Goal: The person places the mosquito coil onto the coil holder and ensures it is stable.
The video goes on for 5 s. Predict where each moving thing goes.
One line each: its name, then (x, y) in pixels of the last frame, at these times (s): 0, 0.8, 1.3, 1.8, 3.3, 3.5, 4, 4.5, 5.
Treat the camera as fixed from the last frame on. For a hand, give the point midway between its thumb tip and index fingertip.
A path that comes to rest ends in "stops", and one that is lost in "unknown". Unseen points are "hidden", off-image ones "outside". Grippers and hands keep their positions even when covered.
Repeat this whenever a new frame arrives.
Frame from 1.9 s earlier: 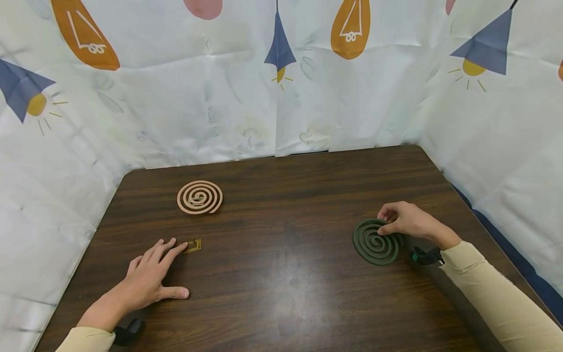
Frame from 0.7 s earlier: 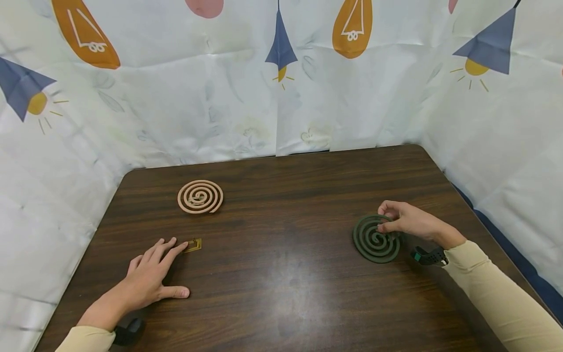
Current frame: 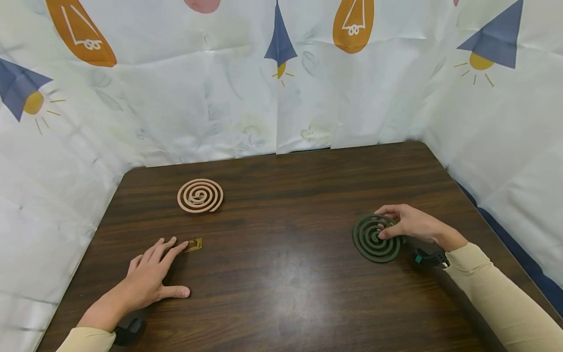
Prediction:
green mosquito coil: (376, 238) (378, 238) (377, 236) (375, 230) (360, 220) (357, 220) (350, 217) (344, 217) (338, 215)
right hand: (370, 229) (371, 230) (368, 230) (367, 226) (352, 214) (350, 214) (342, 212) (337, 212) (330, 210)

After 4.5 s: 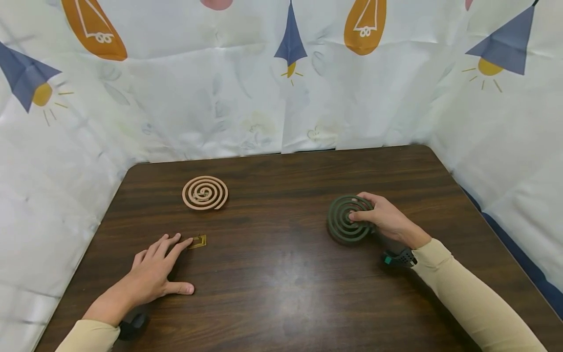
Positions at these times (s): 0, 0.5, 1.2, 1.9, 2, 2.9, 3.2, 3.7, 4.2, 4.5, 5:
green mosquito coil: (350, 218) (343, 216) (333, 214) (325, 213) (325, 213) (320, 214) (318, 214) (313, 215) (307, 216) (304, 216) (300, 216)
right hand: (343, 213) (336, 211) (325, 209) (318, 208) (317, 208) (313, 209) (311, 209) (306, 211) (300, 211) (297, 212) (292, 212)

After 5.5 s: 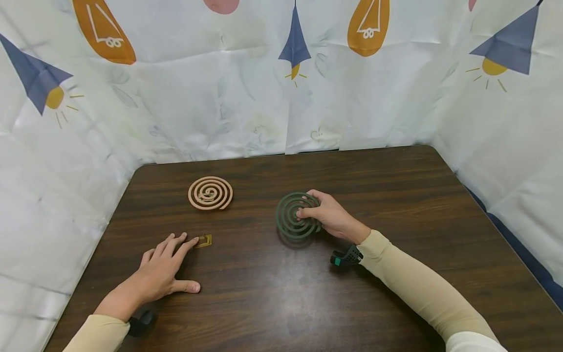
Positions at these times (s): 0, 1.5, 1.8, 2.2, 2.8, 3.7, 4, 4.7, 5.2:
green mosquito coil: (298, 215) (283, 214) (279, 214) (275, 215) (269, 215) (257, 218) (254, 218) (247, 220) (245, 220)
right hand: (290, 210) (275, 208) (272, 209) (269, 209) (262, 210) (252, 212) (248, 213) (241, 215) (238, 215)

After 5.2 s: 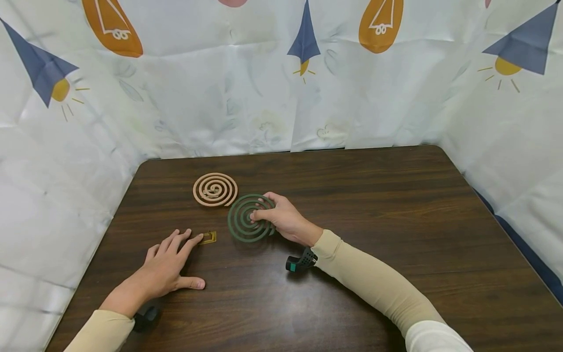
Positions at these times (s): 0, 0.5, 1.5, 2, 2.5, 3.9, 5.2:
green mosquito coil: (251, 218) (246, 218) (237, 222) (229, 224) (223, 228) (214, 231) (213, 231)
right hand: (244, 212) (240, 213) (229, 215) (220, 219) (214, 222) (203, 222) (202, 223)

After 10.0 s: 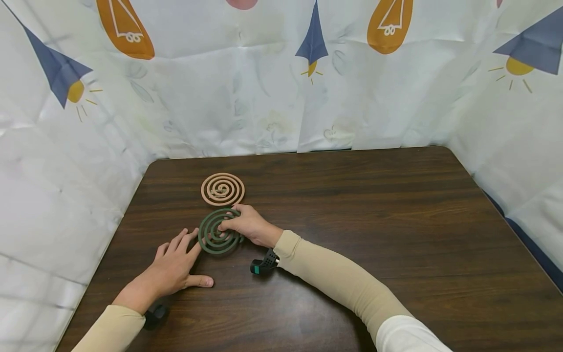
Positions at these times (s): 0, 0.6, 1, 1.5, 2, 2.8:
right hand: (209, 225) (210, 225) (210, 225) (211, 226) (212, 226) (221, 225)

